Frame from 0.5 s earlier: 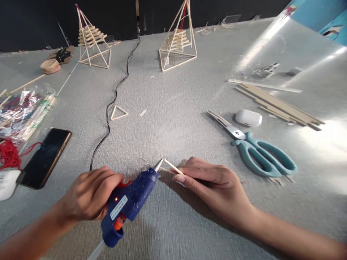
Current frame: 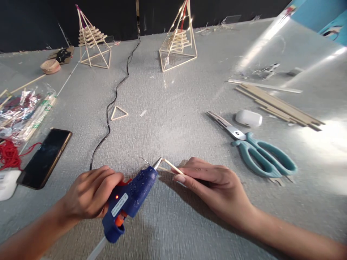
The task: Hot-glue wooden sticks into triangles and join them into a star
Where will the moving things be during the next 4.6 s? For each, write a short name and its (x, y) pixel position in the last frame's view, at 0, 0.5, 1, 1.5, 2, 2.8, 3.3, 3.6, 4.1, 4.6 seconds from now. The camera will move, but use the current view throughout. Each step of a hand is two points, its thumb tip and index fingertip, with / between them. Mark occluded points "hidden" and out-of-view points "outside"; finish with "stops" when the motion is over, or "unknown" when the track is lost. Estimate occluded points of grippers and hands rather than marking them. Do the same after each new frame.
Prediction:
blue hot glue gun: (131, 197) (131, 197) (132, 197) (136, 194) (142, 194) stops
right hand: (177, 179)/(169, 180) (177, 177)/(169, 179) (178, 169)/(174, 182) (178, 169)/(174, 184) (175, 173)/(172, 185) stops

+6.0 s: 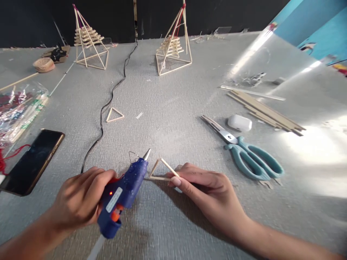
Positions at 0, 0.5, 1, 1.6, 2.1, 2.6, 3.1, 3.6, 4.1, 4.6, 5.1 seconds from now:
blue hot glue gun: (123, 192) (51, 139) (77, 169) (112, 210) (100, 183) (92, 166) (88, 152) (91, 155) (93, 160) (113, 204) (123, 205)
wooden stick triangle: (162, 172) (168, 171) (164, 173) (163, 176) (163, 175) (171, 160) (172, 162) (172, 163) (172, 163) (175, 160) (175, 162)
left hand: (107, 192)/(114, 178) (75, 163)/(75, 155) unknown
right hand: (172, 180)/(166, 185) (174, 179)/(167, 180) (171, 182)/(160, 174) (170, 184)/(160, 175) (170, 183)/(160, 175) (180, 167)/(171, 181) (182, 169)/(172, 182) (181, 170)/(173, 184) (181, 169)/(173, 183) (183, 169)/(176, 180) (182, 174)/(177, 174)

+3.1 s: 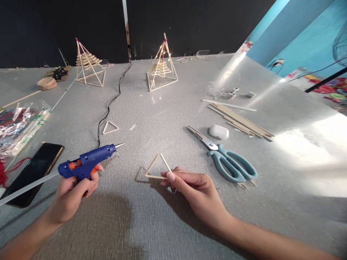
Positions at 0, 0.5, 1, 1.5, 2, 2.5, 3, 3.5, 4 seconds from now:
blue hot glue gun: (88, 162) (90, 166) (92, 169) (110, 208) (118, 210) stops
left hand: (94, 175)/(100, 172) (95, 175)/(100, 174) (96, 178)/(103, 176) (95, 199)/(106, 190) (103, 200)/(111, 191) (106, 208)/(110, 192) (110, 220)/(111, 193) (103, 200)/(110, 193) (105, 204)/(111, 194)
right hand: (167, 174)/(161, 187) (167, 175)/(161, 188) (166, 175)/(161, 188) (168, 174)/(163, 185) (168, 179)/(163, 179) (167, 179)/(163, 182) stops

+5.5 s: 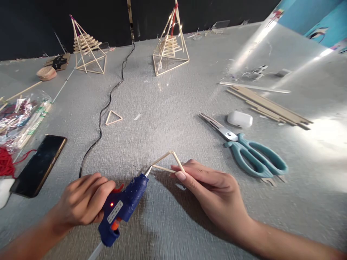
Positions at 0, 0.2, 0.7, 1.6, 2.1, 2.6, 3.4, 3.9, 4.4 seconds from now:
wooden stick triangle: (170, 163) (170, 163) (170, 164) (165, 172) (165, 171) (172, 159) stops
left hand: (108, 201)/(113, 186) (110, 201)/(113, 185) (112, 205)/(114, 185) (111, 198)/(114, 182) (113, 203)/(115, 182) (113, 204)/(115, 184) (111, 199)/(115, 185) (114, 205)/(115, 184) (115, 204)/(116, 183)
right hand: (176, 175)/(170, 174) (176, 176)/(170, 172) (176, 177)/(170, 172) (171, 187)/(171, 181) (172, 185)/(171, 182) (176, 171)/(174, 174) (176, 169)/(176, 178) stops

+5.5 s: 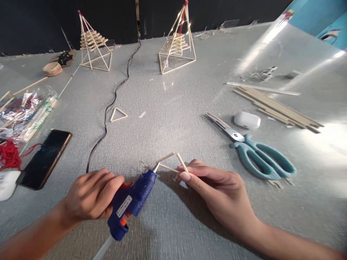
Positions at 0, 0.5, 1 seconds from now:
blue hot glue gun: (131, 198) (131, 198) (123, 183)
wooden stick triangle: (175, 163) (182, 154) (184, 153)
right hand: (179, 175)/(177, 177) (187, 162)/(184, 173) (190, 161)/(184, 167)

